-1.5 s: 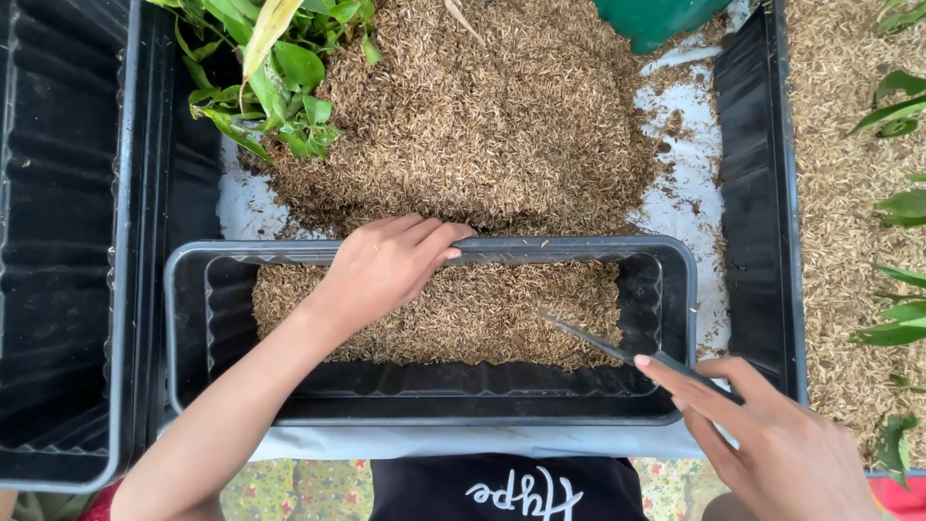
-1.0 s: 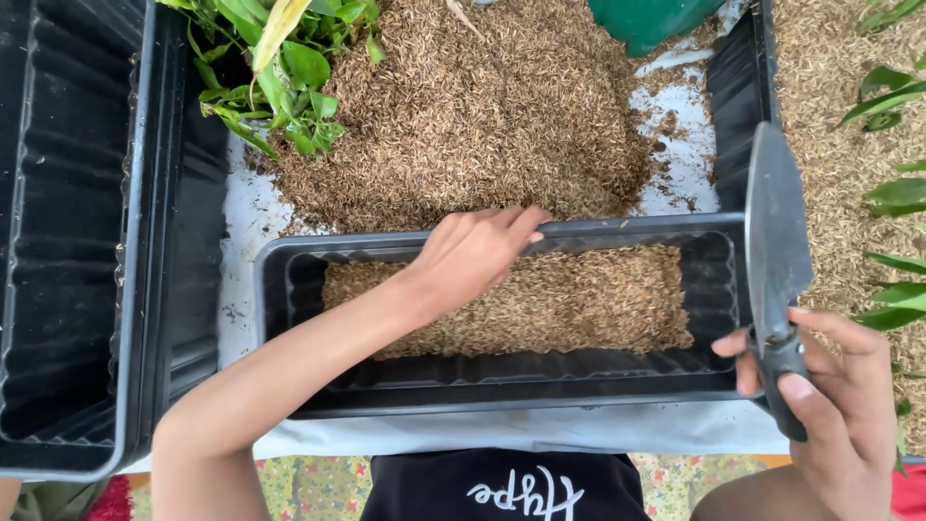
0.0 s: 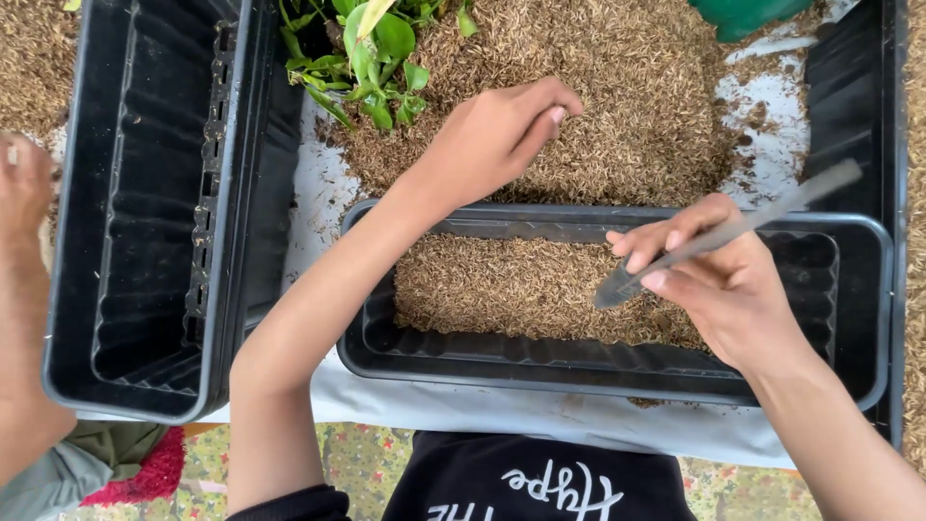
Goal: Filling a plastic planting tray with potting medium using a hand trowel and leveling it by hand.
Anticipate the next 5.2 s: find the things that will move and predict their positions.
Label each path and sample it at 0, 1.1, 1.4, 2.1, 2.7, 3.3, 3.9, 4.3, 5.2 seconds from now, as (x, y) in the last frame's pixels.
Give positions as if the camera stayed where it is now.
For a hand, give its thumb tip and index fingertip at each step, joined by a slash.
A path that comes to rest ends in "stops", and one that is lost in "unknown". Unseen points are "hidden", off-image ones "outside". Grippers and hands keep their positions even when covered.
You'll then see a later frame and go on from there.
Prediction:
dark hand trowel: (709, 240) (447, 312) (438, 284) (412, 286) (415, 256) (406, 288) (413, 322) (416, 344) (448, 265)
left hand: (555, 109)/(575, 111) (538, 84)/(572, 86) (534, 84)/(571, 85) (530, 83)/(563, 81) (489, 29)/(521, 23) (479, 20)/(508, 19) (497, 44)/(522, 41) (499, 50)/(524, 48) (504, 60)/(532, 58)
right hand: (651, 276)/(674, 251) (473, 315)/(428, 308) (479, 289)/(423, 280) (449, 298)/(402, 287) (470, 259)/(409, 258) (481, 287)/(408, 290) (454, 313)/(403, 322) (445, 332)/(407, 350) (501, 255)/(439, 261)

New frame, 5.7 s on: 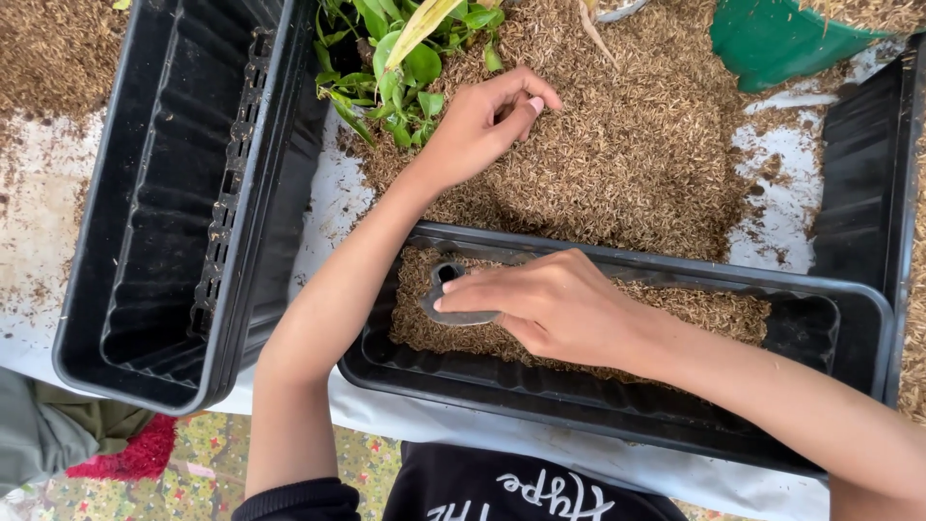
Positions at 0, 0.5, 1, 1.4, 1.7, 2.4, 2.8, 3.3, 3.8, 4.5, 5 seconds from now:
dark hand trowel: (451, 302) (460, 354) (474, 323) (489, 308) (493, 314) (492, 359) (505, 336) (505, 314) (529, 299) (507, 301) (470, 300)
left hand: (532, 104)/(556, 109) (533, 109)/(558, 112) (534, 112)/(560, 116) (540, 112)/(561, 117) (540, 115)/(561, 118) (539, 113)/(562, 118) (541, 113)/(562, 118) (542, 117)/(564, 122) stops
right hand: (502, 300)/(442, 307) (503, 339)/(447, 355) (538, 315)/(474, 320) (539, 304)/(481, 307) (541, 311)/(489, 314) (521, 354)/(483, 357) (547, 330)/(500, 334) (556, 306)/(505, 311) (576, 294)/(530, 298) (550, 300)/(504, 299) (537, 296)/(475, 299)

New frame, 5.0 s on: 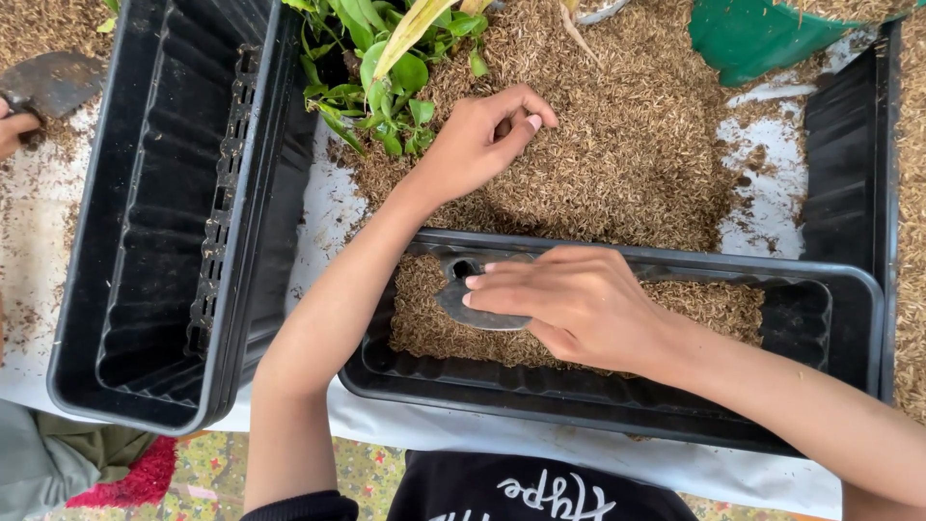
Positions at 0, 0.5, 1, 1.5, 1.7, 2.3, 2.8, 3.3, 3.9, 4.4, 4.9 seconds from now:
dark hand trowel: (469, 302) (476, 342) (516, 352) (523, 347) (539, 334) (546, 320) (578, 315) (684, 330) (679, 326) (672, 333) (656, 333)
left hand: (530, 123)/(553, 127) (530, 123)/(554, 126) (531, 122)/(553, 129) (532, 124)/(556, 130) (531, 123)/(555, 129) (532, 125)/(557, 132) (541, 139)/(567, 149) (555, 139)/(576, 149) (545, 132)/(571, 137) (583, 188)/(618, 199) (682, 237)/(693, 242)
right hand: (536, 295)/(474, 302) (527, 327)/(476, 340) (547, 346)/(513, 351) (555, 342)/(515, 344) (583, 331)/(534, 330) (588, 322)/(548, 319) (628, 326)/(577, 309) (702, 347)/(687, 314) (704, 344)/(682, 313) (698, 345)/(670, 314) (669, 338)/(651, 318)

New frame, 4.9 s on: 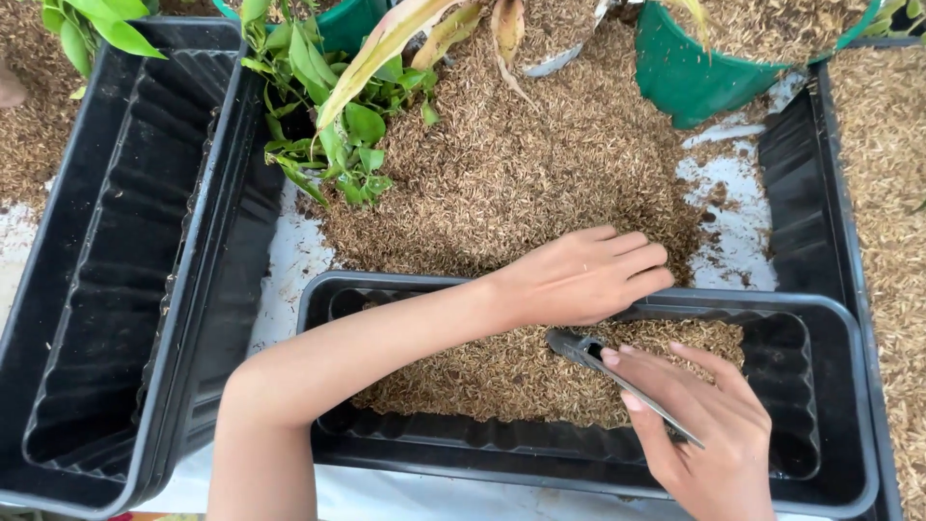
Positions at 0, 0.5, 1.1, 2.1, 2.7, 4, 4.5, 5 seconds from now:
dark hand trowel: (619, 379) (625, 399) (617, 401) (638, 402) (661, 385) (682, 431) (698, 408) (709, 385)
left hand: (643, 274)/(654, 280) (637, 290)/(658, 276) (613, 286)/(684, 302) (605, 282)/(684, 300) (603, 285)/(682, 302) (627, 298)/(663, 307) stops
right hand: (633, 383)/(613, 362) (613, 401)/(595, 361) (616, 402)/(591, 362) (626, 389)/(610, 375) (655, 371)/(642, 356) (673, 412)/(661, 404) (694, 389)/(688, 389) (708, 370)/(698, 360)

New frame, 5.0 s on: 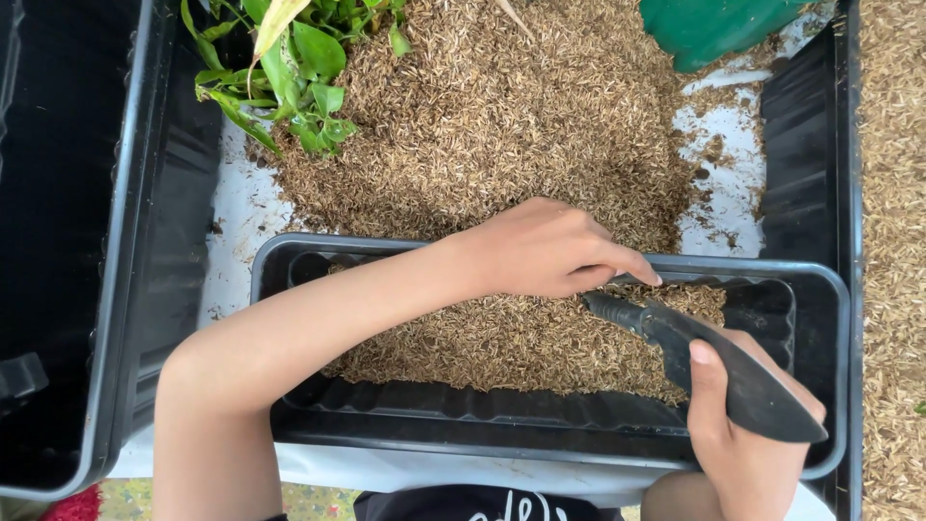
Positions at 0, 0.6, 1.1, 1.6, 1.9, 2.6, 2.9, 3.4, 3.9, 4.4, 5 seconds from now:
dark hand trowel: (702, 359) (700, 391) (693, 395) (621, 398) (603, 428) (540, 415) (549, 399) (508, 396) (542, 447) (587, 391) (588, 393)
right hand: (703, 345)/(691, 332) (703, 370)/(675, 361) (689, 370)/(668, 372) (619, 404)/(599, 382) (607, 445)/(569, 398) outside/(543, 441) (637, 467)/(538, 412) outside/(500, 419) outside/(538, 466) (649, 437)/(580, 395) (612, 425)/(583, 397)

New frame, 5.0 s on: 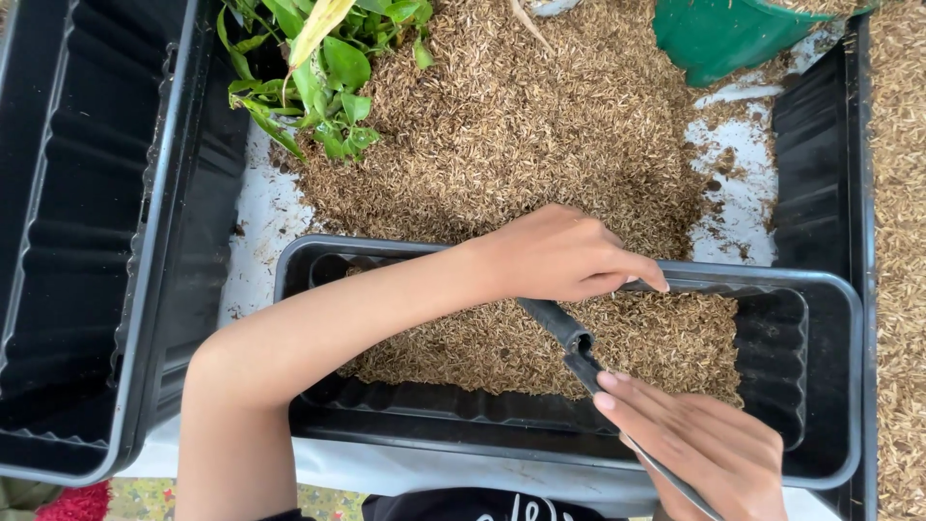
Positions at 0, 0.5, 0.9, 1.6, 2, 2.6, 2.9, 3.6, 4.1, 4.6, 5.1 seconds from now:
dark hand trowel: (602, 391) (600, 428) (671, 422) (776, 427) (826, 428) (815, 423) (809, 416) (732, 440) (736, 458) (789, 446) (806, 440)
right hand: (626, 422)/(598, 394) outside/(606, 449) (702, 457)/(667, 417) (801, 450)/(801, 397) (863, 453)/(865, 418) (852, 447)/(852, 410) (826, 436)/(827, 392) (779, 491)/(747, 434) outside/(757, 455) (847, 496)/(810, 439) outside/(866, 489)

